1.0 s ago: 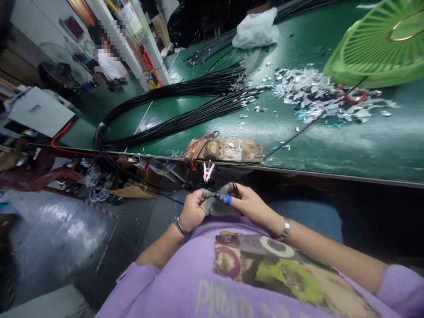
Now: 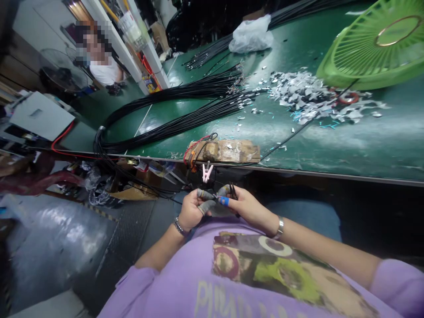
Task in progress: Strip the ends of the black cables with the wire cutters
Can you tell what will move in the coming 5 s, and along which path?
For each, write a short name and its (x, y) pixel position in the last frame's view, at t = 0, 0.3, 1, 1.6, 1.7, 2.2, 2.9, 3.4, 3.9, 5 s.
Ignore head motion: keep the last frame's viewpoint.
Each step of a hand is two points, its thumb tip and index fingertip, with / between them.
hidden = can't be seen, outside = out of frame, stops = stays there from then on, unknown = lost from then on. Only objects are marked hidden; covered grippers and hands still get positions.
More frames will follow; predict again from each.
small black wire cutters: (233, 193) (231, 193) (235, 202) (233, 199) (233, 198) (232, 196) (223, 212) (221, 201) (214, 183) (213, 180)
thin bunch of black cables: (151, 188) (150, 188) (150, 188) (150, 189) (150, 189) (150, 189) (149, 190) (150, 189) (139, 189) (141, 187)
left hand: (218, 203)/(209, 199) (216, 206)/(210, 203) (216, 210)/(212, 209) (211, 210)/(213, 212) (210, 210)/(213, 212) (213, 213)/(209, 214) (209, 217)/(205, 208) (210, 211)/(207, 210) (195, 187)/(196, 185) (202, 188)/(199, 184)
right hand: (214, 199)/(222, 198) (213, 199)/(220, 198) (220, 203)/(225, 209) (217, 207)/(224, 202) (219, 210)/(223, 203) (229, 202)/(224, 202) (227, 212)/(221, 218) (216, 211)/(219, 211) (204, 167)/(203, 180) (203, 163)/(204, 176)

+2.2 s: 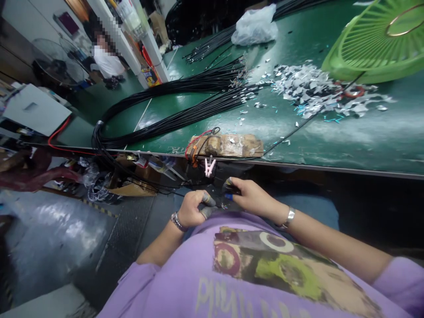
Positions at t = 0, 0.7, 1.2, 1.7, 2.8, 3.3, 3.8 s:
small black wire cutters: (233, 190) (225, 206) (223, 195) (216, 177) (216, 174) (220, 180) (224, 188)
thin bunch of black cables: (151, 184) (150, 185) (151, 183) (139, 183) stops
left hand: (215, 207)/(211, 208) (211, 211)/(206, 203) (211, 205)/(208, 204) (198, 181)/(198, 180) (204, 182)/(200, 178) (203, 185)/(200, 185) (204, 192)/(202, 193)
right hand: (231, 197)/(226, 196) (229, 206)/(223, 212) (218, 205)/(220, 205) (206, 161)/(205, 174) (206, 157)/(206, 170) (212, 163)/(209, 176) (208, 198)/(215, 201)

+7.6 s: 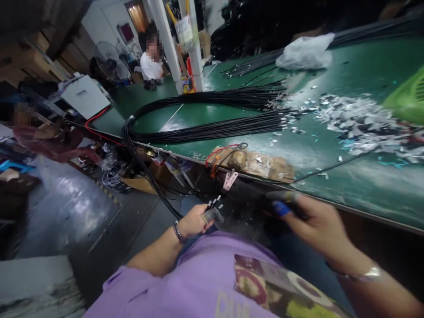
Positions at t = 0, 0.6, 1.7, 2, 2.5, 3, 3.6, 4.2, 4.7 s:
small black wire cutters: (270, 205) (244, 211) (256, 234) (255, 233) (241, 213) (231, 211) (241, 213) (247, 208) (249, 210)
bunch of white-tipped black cables: (151, 181) (156, 178) (161, 176) (161, 176) (160, 175) stops
left hand: (221, 209)/(213, 220) (233, 216)/(228, 224) (219, 215)/(224, 214) (219, 215)/(226, 213) (219, 210)/(222, 211) (222, 204)/(211, 209) (233, 210)/(218, 213) (229, 215)/(224, 219) (227, 212)/(225, 216)
right hand: (278, 203)/(275, 205) (230, 211)/(233, 217) (241, 214)/(244, 224) (240, 213)/(245, 225) (234, 211)/(240, 223) (227, 214)/(229, 223) (243, 216)/(228, 208) (234, 212)/(237, 205) (245, 215)/(237, 201)

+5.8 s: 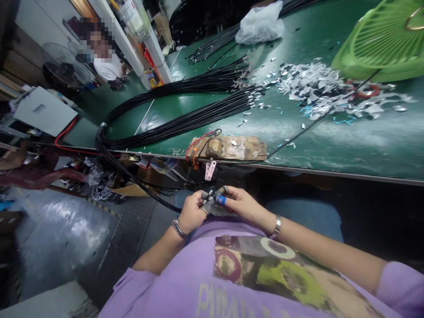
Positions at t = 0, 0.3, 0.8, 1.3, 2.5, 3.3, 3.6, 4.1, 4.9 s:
small black wire cutters: (227, 193) (229, 193) (224, 194) (231, 190) (217, 193) (217, 194) (222, 194) (224, 199) (235, 193)
left hand: (218, 203)/(210, 204) (217, 202)/(211, 204) (218, 206)/(213, 208) (221, 201)/(208, 207) (206, 190)/(200, 199) (210, 193)/(204, 202) (215, 196)/(207, 202) (217, 210)/(206, 212) (216, 206)/(210, 211)
right hand: (213, 199)/(219, 200) (216, 200)/(221, 199) (218, 201)/(226, 203) (217, 198)/(218, 195) (218, 198)/(214, 193) (224, 199)/(215, 200) (217, 197)/(214, 194) (216, 209)/(219, 209) (226, 200)/(223, 194)

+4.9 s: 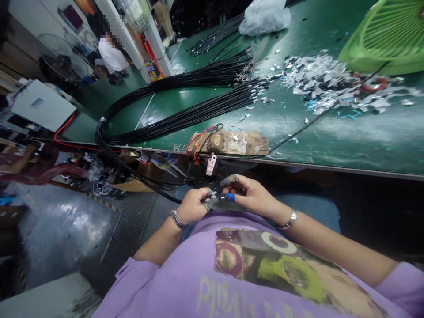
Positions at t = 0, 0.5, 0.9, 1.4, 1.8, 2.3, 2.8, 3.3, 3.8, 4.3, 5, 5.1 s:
small black wire cutters: (235, 188) (238, 188) (230, 203) (234, 193) (232, 200) (224, 204) (222, 196) (224, 200) (220, 196) (222, 189) (218, 192) (220, 195)
left hand: (217, 200)/(211, 205) (216, 199)/(211, 204) (214, 202)/(211, 206) (214, 200)/(210, 205) (220, 206)/(214, 208) (214, 209)/(213, 207) (213, 203)/(209, 204) (215, 206)/(211, 207) (213, 203)/(207, 203) (219, 202)/(210, 201) (211, 193)/(205, 197) (213, 197)/(205, 200)
right hand: (227, 195)/(223, 189) (230, 193)/(225, 189) (233, 205)/(225, 204) (234, 198)/(228, 196) (232, 203)/(234, 208) (226, 210)/(225, 216) (221, 201)/(228, 207) (222, 210)/(223, 213) (218, 202)/(229, 207) (217, 196)/(220, 193) (216, 195)/(216, 199) (219, 199)/(218, 203)

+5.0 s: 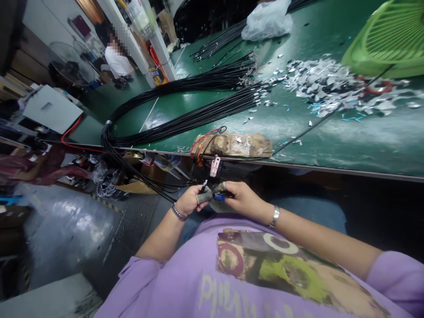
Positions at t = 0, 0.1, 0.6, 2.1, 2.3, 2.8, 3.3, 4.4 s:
small black wire cutters: (222, 193) (224, 196) (235, 187) (237, 194) (236, 195) (233, 197) (232, 195) (213, 196)
left hand: (215, 194)/(209, 199) (217, 198)/(208, 201) (222, 198)/(219, 201) (217, 200)/(220, 194) (217, 200)/(220, 194) (218, 201)/(220, 194) (214, 196)/(218, 192) (205, 194)/(199, 197)
right hand: (220, 196)/(220, 200) (223, 200)/(222, 204) (235, 189)/(231, 191) (239, 195)/(239, 203) (238, 196)/(241, 206) (230, 199)/(239, 208) (227, 197)/(237, 206) (216, 200)/(217, 207)

